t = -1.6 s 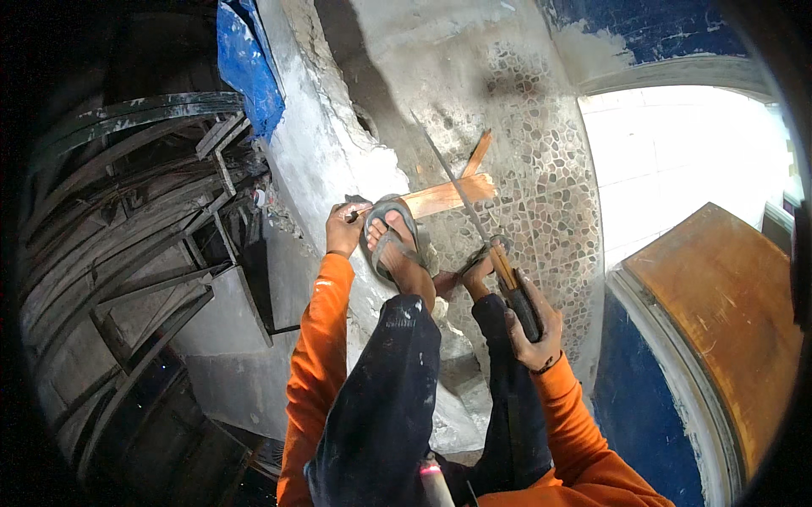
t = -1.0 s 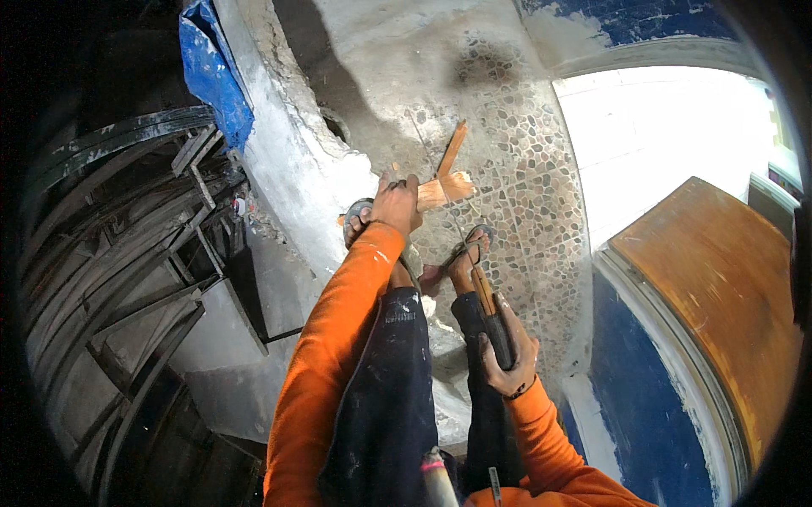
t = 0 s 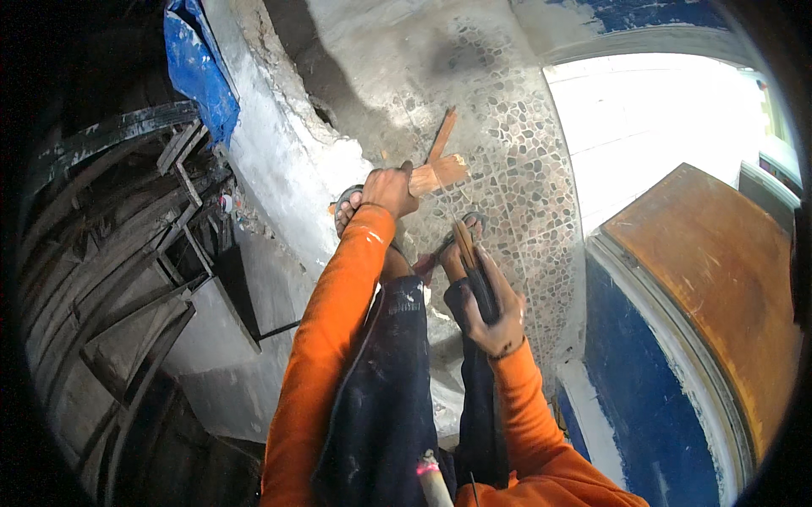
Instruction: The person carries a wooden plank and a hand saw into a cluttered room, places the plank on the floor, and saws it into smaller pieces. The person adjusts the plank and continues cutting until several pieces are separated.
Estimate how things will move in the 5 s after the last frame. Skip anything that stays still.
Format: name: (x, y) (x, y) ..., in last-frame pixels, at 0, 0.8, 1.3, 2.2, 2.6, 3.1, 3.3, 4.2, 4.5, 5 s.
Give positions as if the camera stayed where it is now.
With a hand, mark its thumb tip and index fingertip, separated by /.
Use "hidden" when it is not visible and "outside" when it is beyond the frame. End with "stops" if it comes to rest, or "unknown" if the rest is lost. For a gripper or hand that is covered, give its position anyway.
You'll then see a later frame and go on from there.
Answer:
hand saw: (457, 226) (451, 206) (454, 199) (472, 281) (468, 280) (446, 189) (472, 277) (491, 282) (517, 235) (530, 252)
wooden plank: (414, 181) (414, 181) (414, 180) (409, 187) (407, 187) (414, 180) (409, 183) (410, 185) (420, 178) (388, 183)
left hand: (405, 194)/(401, 176) (401, 192)/(401, 176) (401, 196)/(401, 180) (401, 202)/(399, 185) (400, 196)/(399, 180) (405, 194)/(404, 176) (402, 198)/(400, 179) (403, 194)/(399, 174) (419, 196)/(427, 173) (416, 195)/(423, 181)
right hand: (473, 304)/(483, 261) (471, 284)/(478, 240) (479, 287)/(484, 242) (483, 336)/(493, 297) (485, 339)/(493, 299) (471, 267)/(480, 231) (491, 352)/(502, 314) (510, 358)/(526, 326) (524, 304)/(544, 274) (537, 316)/(554, 290)

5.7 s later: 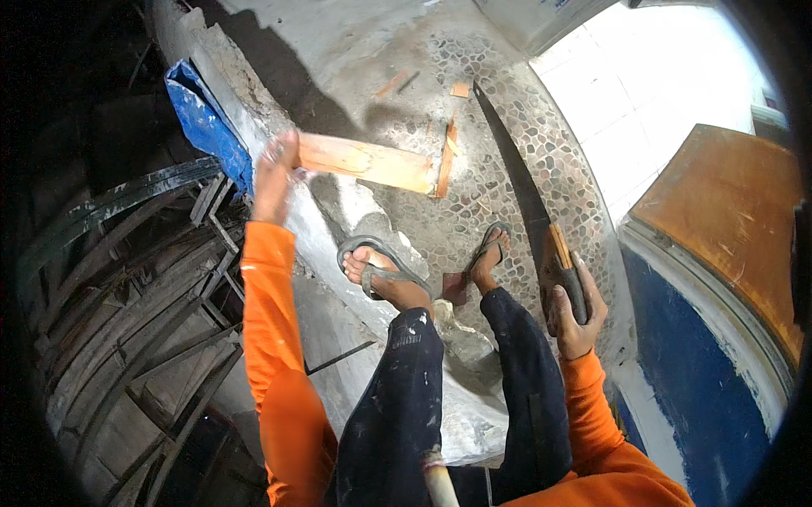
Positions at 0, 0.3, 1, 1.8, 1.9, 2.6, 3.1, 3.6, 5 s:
hand saw: (538, 222) (509, 217) (456, 251) (431, 265) (433, 266) (424, 262) (443, 248) (440, 249) (445, 277)
wooden plank: (362, 161) (382, 205) (392, 213) (390, 210) (390, 210) (397, 204) (398, 206) (397, 206) (404, 200)
left hand: (293, 136)/(300, 137) (349, 216)/(350, 210) (342, 236)/(342, 232) (380, 230)/(336, 204) (382, 231)/(348, 211) (401, 239)/(394, 212) (410, 244)/(395, 213) (417, 248)/(400, 215) (401, 222)/(387, 198)
right hand: (558, 289)/(574, 256) (536, 282)/(549, 245) (496, 326)/(501, 287) (463, 337)/(467, 294) (464, 338)/(467, 294) (466, 336)/(465, 296) (483, 327)/(486, 286) (482, 328)/(484, 287) (482, 351)/(479, 302)

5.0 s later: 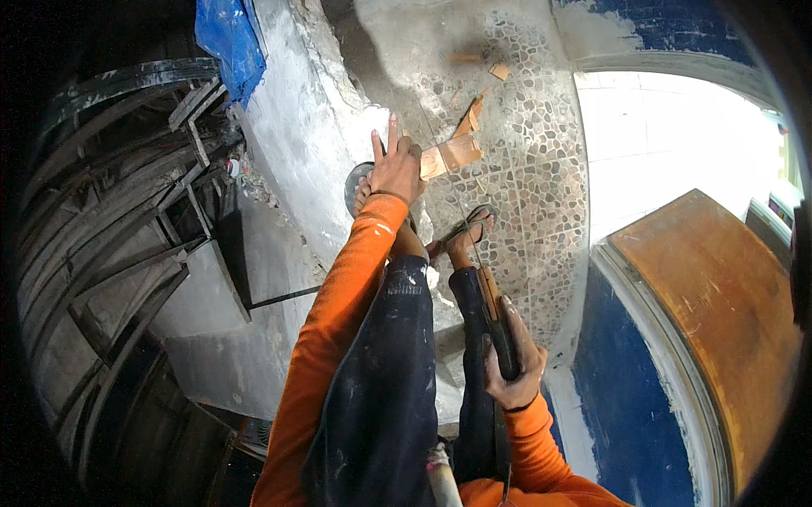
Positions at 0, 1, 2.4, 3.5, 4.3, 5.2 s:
hand saw: (477, 256) (469, 210) (460, 210) (456, 188) (449, 168) (457, 193)
right hand: (493, 335)/(506, 290) (489, 287)/(499, 241) (478, 285)/(492, 244) (469, 256)/(481, 218) (468, 249)/(480, 212) (482, 265)/(494, 222)

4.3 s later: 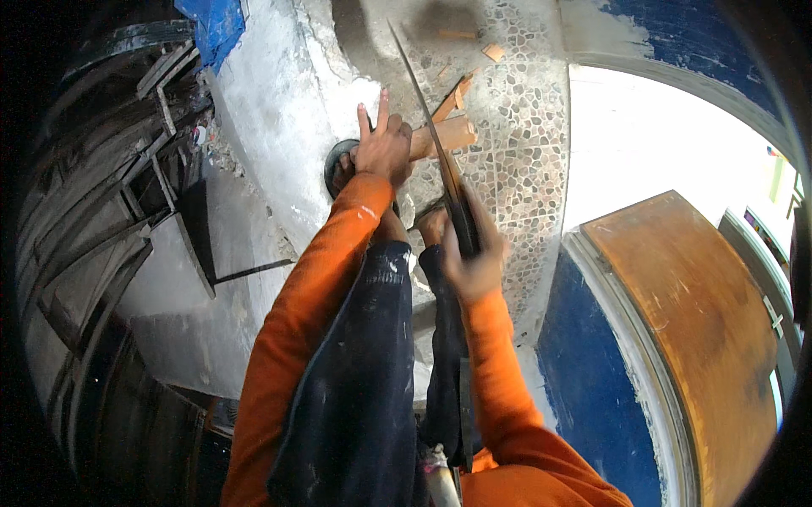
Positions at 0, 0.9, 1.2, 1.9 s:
hand saw: (440, 155) (448, 182) (459, 232) (439, 140)
right hand: (456, 242)/(471, 204) (470, 260)/(486, 217) (478, 303)/(493, 258) (460, 216)/(474, 176)

